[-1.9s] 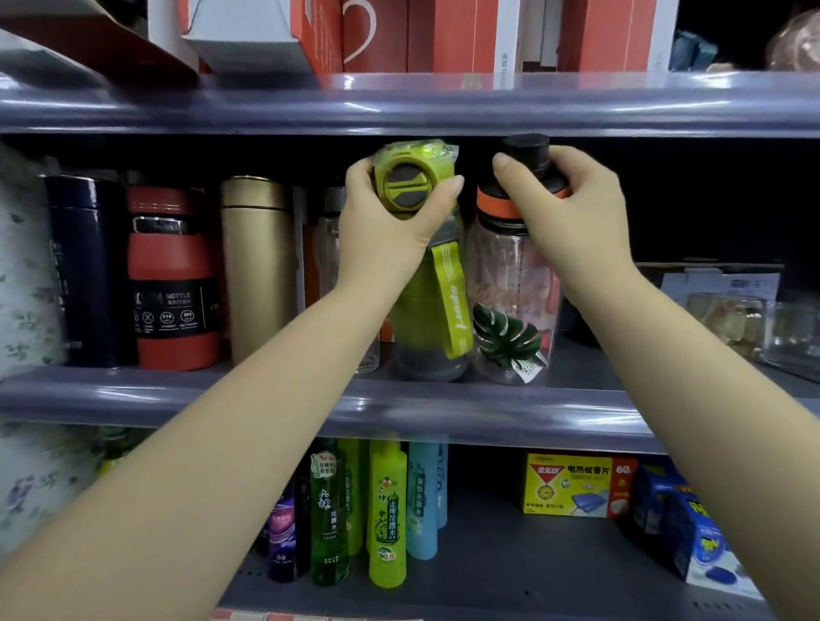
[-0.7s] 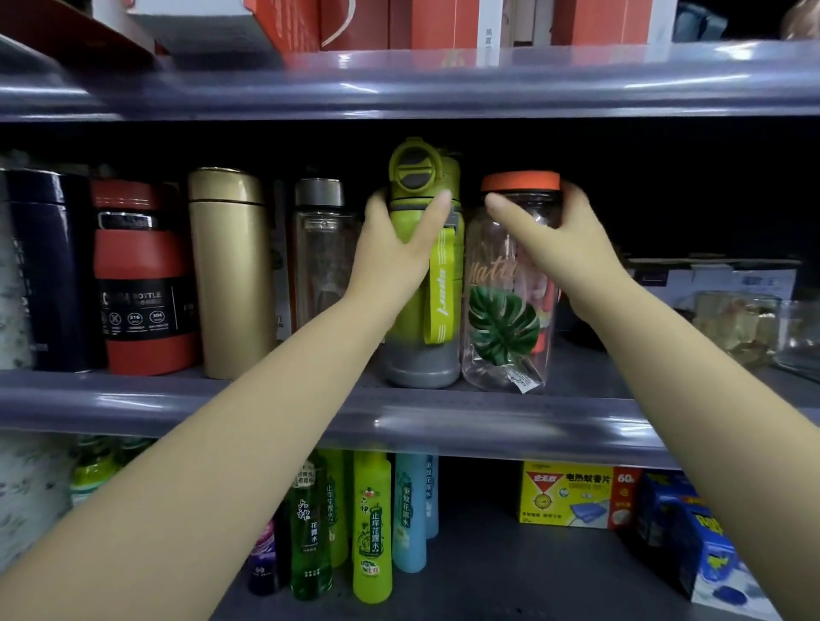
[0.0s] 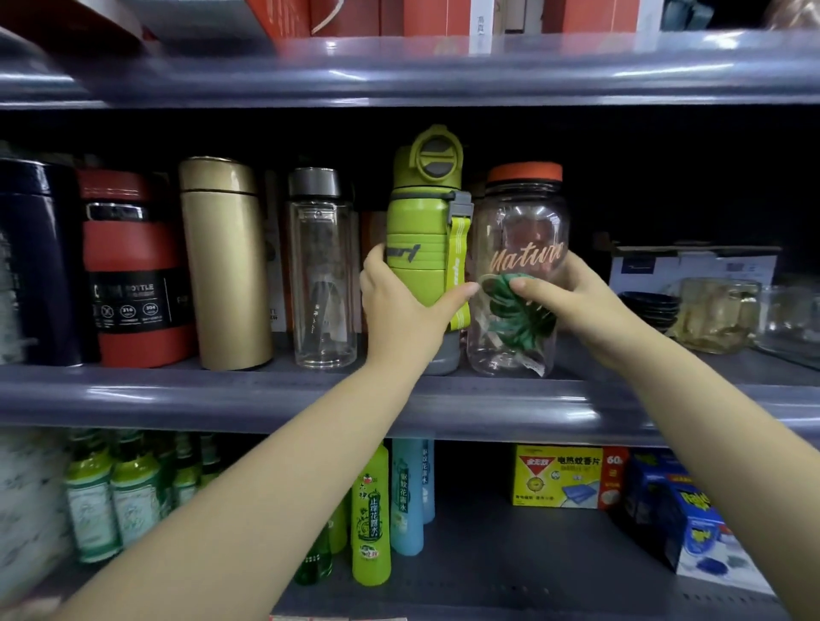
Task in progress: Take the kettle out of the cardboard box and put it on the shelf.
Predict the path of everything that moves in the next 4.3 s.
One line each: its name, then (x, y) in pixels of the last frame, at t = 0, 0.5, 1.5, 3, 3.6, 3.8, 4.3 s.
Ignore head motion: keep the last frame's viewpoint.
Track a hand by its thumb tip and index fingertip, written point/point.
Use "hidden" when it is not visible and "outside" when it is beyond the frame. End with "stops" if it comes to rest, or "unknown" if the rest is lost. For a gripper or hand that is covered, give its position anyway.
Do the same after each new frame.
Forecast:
gold thermos: (225, 264) (225, 264) (225, 264) (219, 263) (239, 263) (241, 263) (249, 263)
left hand: (475, 281)/(387, 239) (474, 312)/(401, 262) (458, 314)/(398, 274) (239, 299)/(177, 245) (276, 310)/(213, 277) (263, 316)/(216, 280) (282, 319)/(222, 288)
right hand: (503, 284)/(513, 258) (520, 304)/(536, 277) (502, 324)/(550, 276) (280, 314)/(349, 261) (293, 315)/(344, 290) (283, 307)/(350, 294) (299, 297)/(350, 287)

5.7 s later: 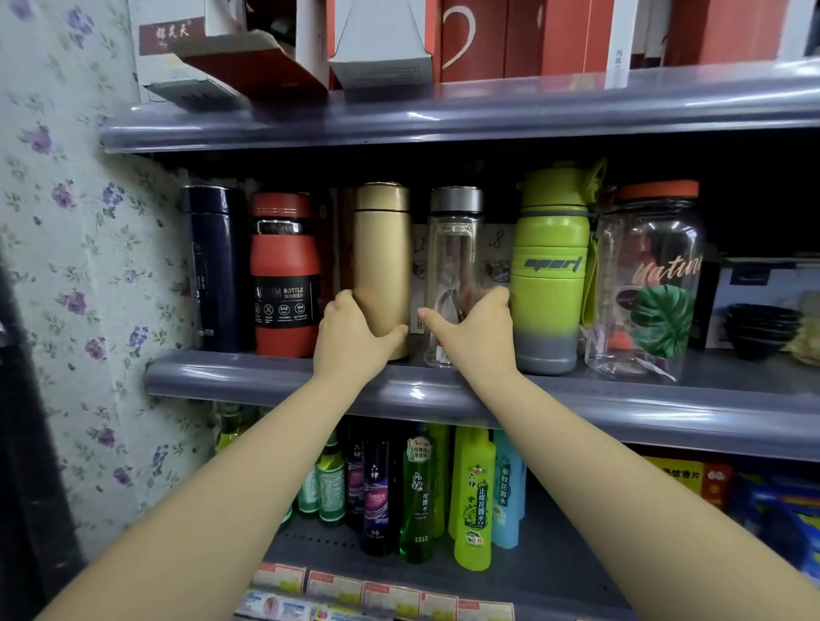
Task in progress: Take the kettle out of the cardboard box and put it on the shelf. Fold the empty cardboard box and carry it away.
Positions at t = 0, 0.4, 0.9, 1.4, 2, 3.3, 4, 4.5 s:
left hand: (406, 325)/(350, 289) (408, 323)/(352, 290) (299, 311)/(265, 289) (236, 298)/(176, 283) (242, 302)/(194, 282) (242, 307)/(202, 289) (109, 435)/(65, 402) outside
right hand: (420, 307)/(475, 298) (421, 306)/(482, 293) (328, 302)/(366, 254) (247, 316)/(321, 289) (260, 320)/(314, 295) (256, 328)/(317, 296) (189, 414)/(203, 364) outside

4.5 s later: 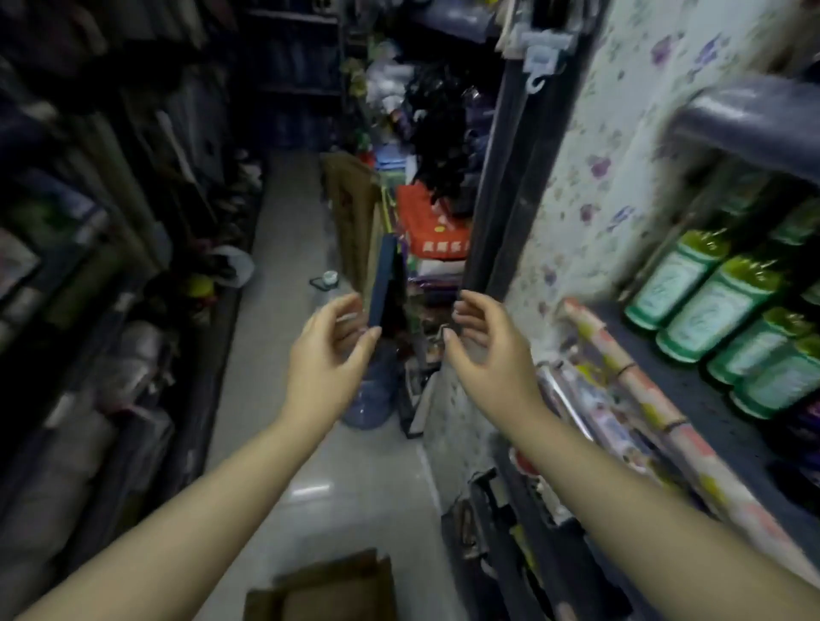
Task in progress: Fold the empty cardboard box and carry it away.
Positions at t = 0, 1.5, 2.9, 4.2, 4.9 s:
brown cardboard box: (323, 593) (312, 595) (331, 620) stops
left hand: (375, 331)/(362, 302) (276, 599)/(266, 584) outside/(288, 615) outside/(278, 620) outside/(272, 616)
right hand: (446, 333)/(460, 293) (349, 574)/(355, 550) (350, 599)/(361, 581) (346, 599)/(365, 556) outside/(360, 588)

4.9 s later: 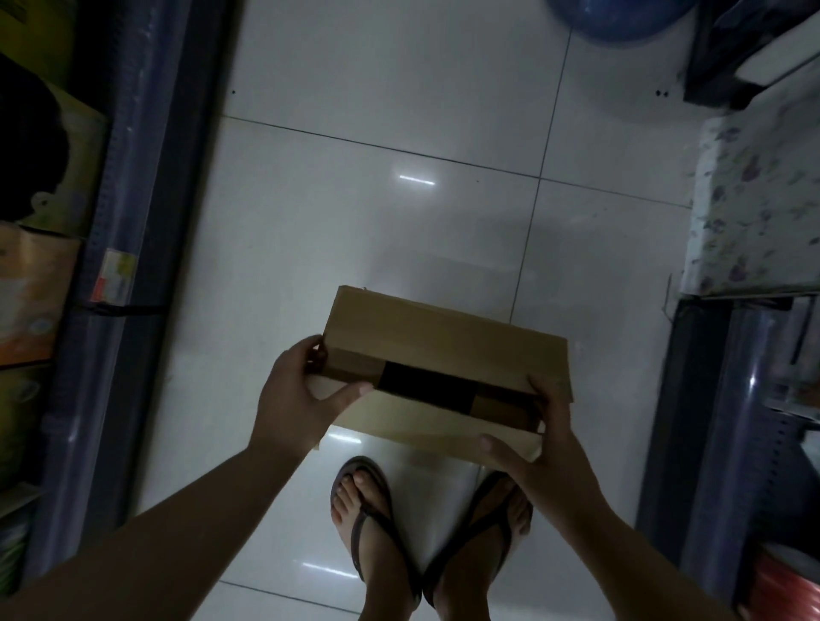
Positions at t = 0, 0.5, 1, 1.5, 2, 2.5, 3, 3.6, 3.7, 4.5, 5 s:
brown cardboard box: (439, 383) (441, 382) (444, 383) (453, 404) hidden hidden hidden hidden hidden hidden hidden
left hand: (369, 386)/(327, 334) (370, 376)/(340, 315) (372, 358)/(319, 302) (352, 377)/(305, 334) unknown
right hand: (483, 446)/(525, 373) (521, 400)/(522, 379) (531, 391)/(559, 372) (587, 402)/(596, 381) unknown

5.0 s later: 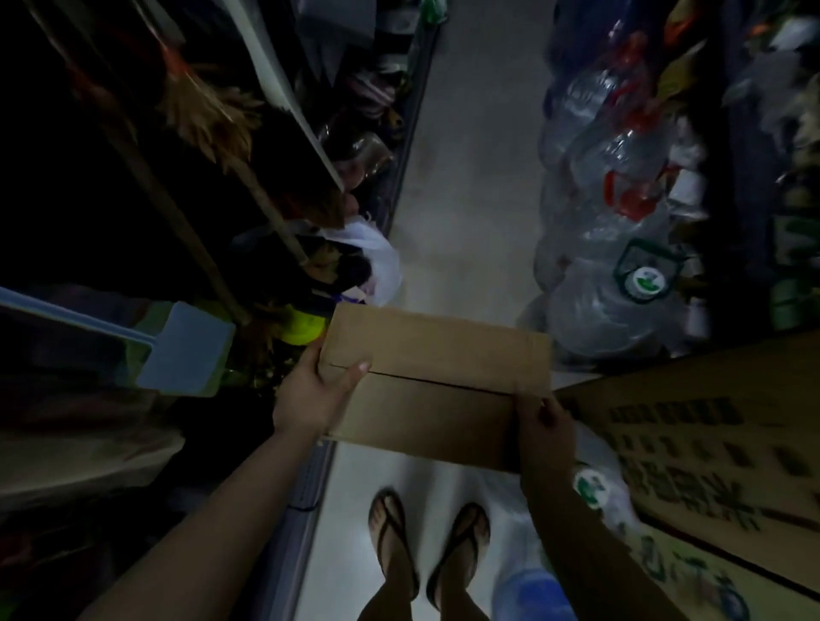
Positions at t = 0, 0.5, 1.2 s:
brown cardboard box: (433, 385) (420, 394) (427, 413)
left hand: (368, 360)/(335, 341) (380, 378)/(365, 371) (392, 402)/(374, 388)
right hand: (525, 383)/(520, 387) (476, 395)/(484, 399) (468, 413)/(474, 414)

